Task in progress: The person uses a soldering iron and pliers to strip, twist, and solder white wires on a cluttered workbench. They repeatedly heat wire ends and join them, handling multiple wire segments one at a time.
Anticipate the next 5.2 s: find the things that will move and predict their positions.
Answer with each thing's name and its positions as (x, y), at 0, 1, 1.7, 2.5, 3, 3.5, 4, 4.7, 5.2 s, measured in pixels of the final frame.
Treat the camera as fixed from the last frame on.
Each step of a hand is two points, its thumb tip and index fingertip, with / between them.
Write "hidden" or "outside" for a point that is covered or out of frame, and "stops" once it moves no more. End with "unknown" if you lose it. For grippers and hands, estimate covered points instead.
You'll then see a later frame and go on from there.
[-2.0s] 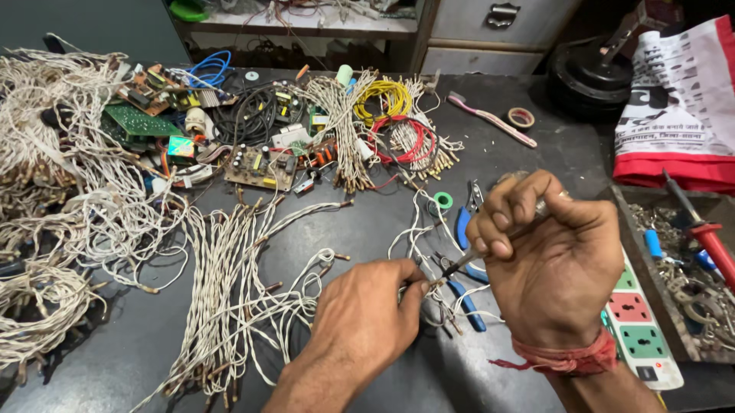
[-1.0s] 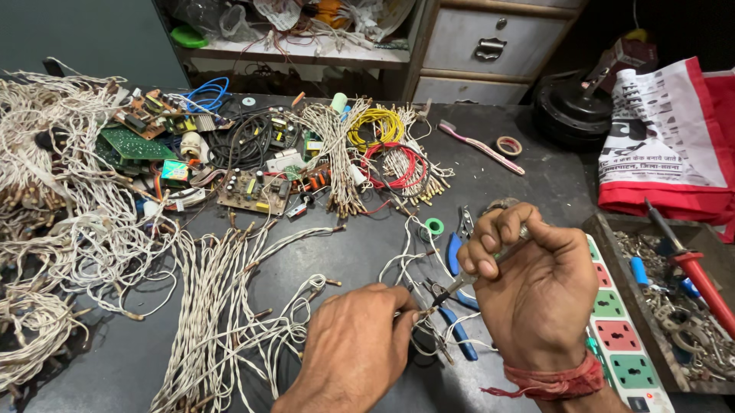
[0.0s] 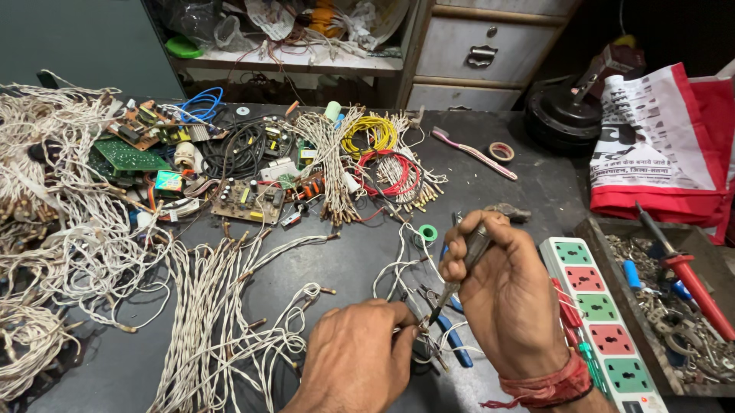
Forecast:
clear-handled tester screwdriver: (459, 273) (490, 291) (487, 276) (502, 292) (479, 281) (463, 302) (447, 321) (452, 333) (456, 322)
twisted white wire: (427, 340) (418, 316) (415, 338) stops
twisted white wire: hidden hidden (368, 296) (380, 305) (362, 339) (338, 333) (369, 333) (361, 353) (365, 340)
left hand: (412, 335)/(411, 327) (395, 290)/(391, 283) (329, 250)/(322, 243) (311, 291)/(305, 283) (293, 278)/(282, 276) (273, 284)/(262, 283) (250, 281)/(252, 266) (301, 341)/(294, 313) (332, 326)/(325, 313)
right hand: (497, 219)/(472, 229) (473, 226)/(466, 241) (439, 275)/(442, 280) (461, 305)/(462, 305) (433, 280)/(430, 257) (363, 346)/(372, 343) (407, 335)/(398, 325) (409, 356)/(399, 351) (409, 351)/(403, 330)

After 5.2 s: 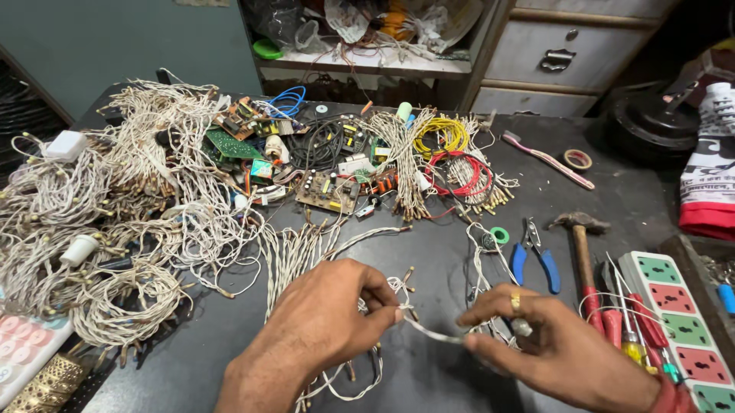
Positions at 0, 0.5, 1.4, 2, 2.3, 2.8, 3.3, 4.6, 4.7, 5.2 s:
clear-handled tester screwdriver: (521, 329) (467, 357) (565, 299) (543, 314) (559, 303) (606, 276) (545, 311) hidden hidden hidden
twisted white wire: (430, 333) (402, 332) (459, 279) (460, 283) (466, 293) (450, 356) (441, 359) (426, 361) stops
blue-handled wire stripper: (533, 250) (533, 250) (533, 250) (533, 250) (533, 250) (533, 250) (533, 250) (516, 217) (519, 218) (531, 219)
blue-handled cutting pliers: (526, 321) (526, 321) (526, 321) (526, 321) (526, 321) (526, 321) (526, 321) (526, 204) (529, 204) (537, 205)
red-handled hammer: (588, 285) (588, 285) (588, 285) (588, 285) (588, 285) (588, 285) (588, 285) (556, 296) (556, 295) (592, 258)
left hand: (399, 315)/(390, 303) (402, 289)/(381, 294) (421, 303)/(399, 273) (439, 277)/(425, 280) (451, 287)/(433, 290) (456, 287)/(438, 284) (446, 284)/(427, 282) stops
right hand: (469, 351)/(463, 330) (429, 367)/(427, 353) (510, 294)/(509, 278) (486, 310)/(479, 295) (498, 288)/(484, 273) (548, 261)/(549, 258) (522, 317)/(524, 302) (530, 222)/(531, 210) (532, 224)/(539, 207) (597, 291)/(603, 285)

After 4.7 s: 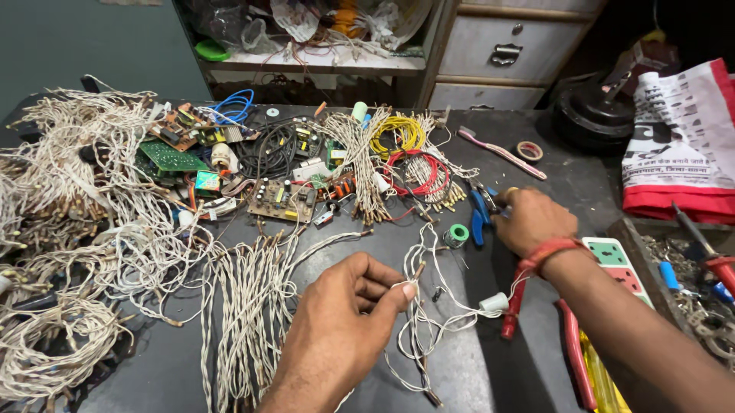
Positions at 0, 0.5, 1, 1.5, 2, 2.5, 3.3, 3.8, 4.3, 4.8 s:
clear-handled tester screwdriver: hidden hidden (517, 309) (545, 295) (582, 277) (557, 281) (528, 290) (519, 294) (508, 300) (560, 280)
twisted white wire: (395, 372) (393, 372) (394, 374) (400, 376) (414, 385) (429, 389) (418, 386) stops
red-handled hammer: (518, 289) (543, 259) stops
left hand: (415, 283)/(393, 284) (411, 287)/(389, 286) (417, 285)/(397, 288) (424, 294)/(402, 296) (439, 300)/(424, 298) (444, 322)/(437, 315) (433, 304)/(425, 299) (453, 298)/(432, 282) (452, 299)/(436, 293) (447, 301)/(438, 294)
right hand: (494, 216)/(499, 200) (556, 279)/(561, 271) (492, 305)/(488, 292) (511, 316)/(501, 308) (637, 239)/(572, 232) (646, 246)/(615, 254) (471, 281)/(469, 287) (461, 290)/(453, 289) (464, 292)/(458, 294) (623, 235)/(558, 240)

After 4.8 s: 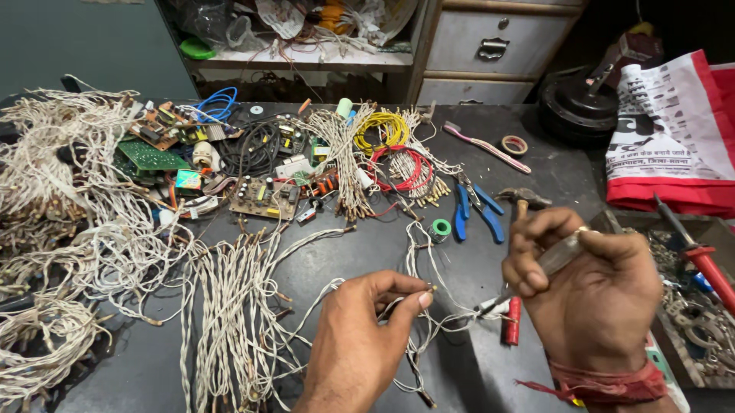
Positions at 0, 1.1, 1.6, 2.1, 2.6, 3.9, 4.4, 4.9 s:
clear-handled tester screwdriver: (537, 271) (521, 278) (510, 279) (523, 272) (453, 311) (572, 278) (549, 263) (470, 315)
twisted white wire: (404, 379) (416, 375) (419, 376) (419, 375) (405, 293) hidden hidden hidden
twisted white wire: hidden hidden hidden hidden hidden (461, 251) (453, 249) (397, 287)
left hand: (429, 294)/(421, 287) (440, 319)/(435, 310) (436, 324)/(436, 311) (439, 315)/(437, 306) (396, 256)/(393, 243) (378, 317)/(380, 280) (338, 279)/(345, 255) (380, 291)/(378, 274)
right hand: (597, 225)/(536, 232) (600, 241)/(556, 252) (583, 238)/(538, 248) (611, 227)/(557, 235) (410, 324)/(407, 313) (570, 239)/(558, 250) (569, 250)/(560, 260) (420, 304)/(414, 276)

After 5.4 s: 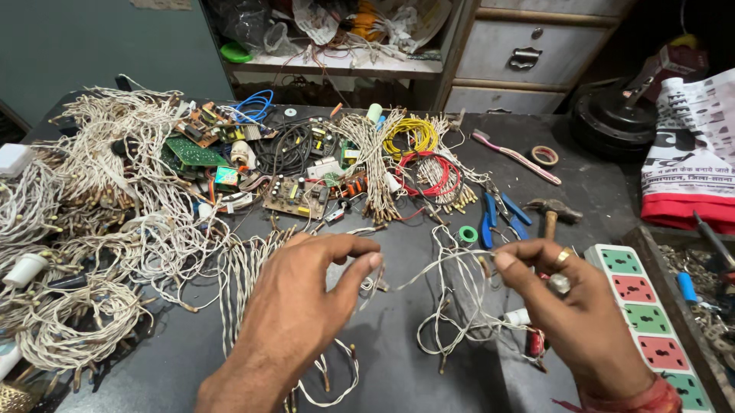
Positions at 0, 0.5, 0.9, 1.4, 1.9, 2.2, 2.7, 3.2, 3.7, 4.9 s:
clear-handled tester screwdriver: (558, 285) (593, 291) (546, 296) (531, 298) (540, 300) (564, 292) (546, 296) (543, 296) (529, 291) (515, 288)
twisted white wire: (439, 262) (458, 271) (437, 287) (456, 297) (464, 301) (453, 304) (456, 344) (455, 345) (457, 348) (459, 355)
left hand: (373, 266)/(368, 252) (391, 290)/(387, 272) (401, 292)/(408, 274) (445, 295)/(441, 279) (452, 292)/(451, 287) (442, 294)/(443, 284) (448, 331)/(446, 326) (448, 336)/(448, 331) (446, 340)/(448, 336) (448, 344)/(449, 337)
right hand: (508, 264)/(499, 260) (547, 278)/(536, 279) (494, 284)/(482, 261) (473, 287)/(461, 272) (484, 288)/(472, 278) (575, 242)/(534, 239) (642, 265)/(578, 264) (635, 264)/(570, 269) (607, 255)/(556, 257) (577, 241)/(548, 250)

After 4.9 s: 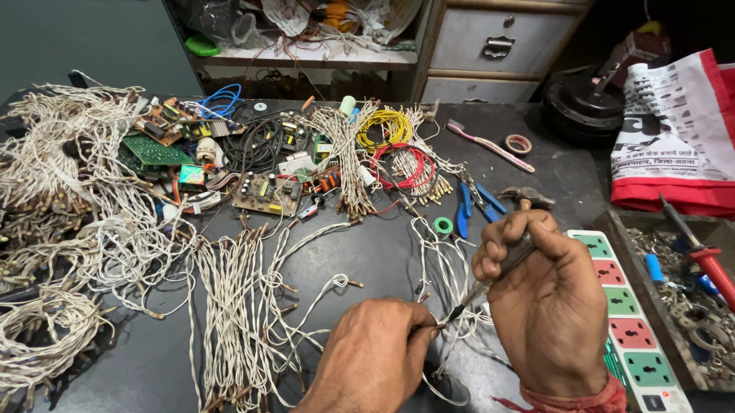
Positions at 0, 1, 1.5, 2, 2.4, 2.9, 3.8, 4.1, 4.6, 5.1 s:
clear-handled tester screwdriver: (489, 278) (492, 277) (491, 277) (489, 278) (490, 278) (490, 279) (477, 269) stops
twisted white wire: (439, 346) (443, 352) (442, 350) (440, 351) (441, 351) (439, 351) (425, 339) stops
left hand: (427, 336)/(428, 329) (427, 338)/(430, 330) (428, 340)/(431, 332) (427, 335)/(430, 326) (426, 336)/(430, 326) (426, 335)/(429, 328) (416, 324)/(418, 319) stops
right hand: (548, 228)/(521, 238) (549, 224)/(522, 234) (546, 230)/(520, 238) (545, 232)/(519, 242) (543, 230)/(520, 243) (541, 229)/(517, 242) (526, 217)/(503, 228) (531, 217)/(508, 229) (545, 214)/(521, 226) (540, 216)/(515, 230)

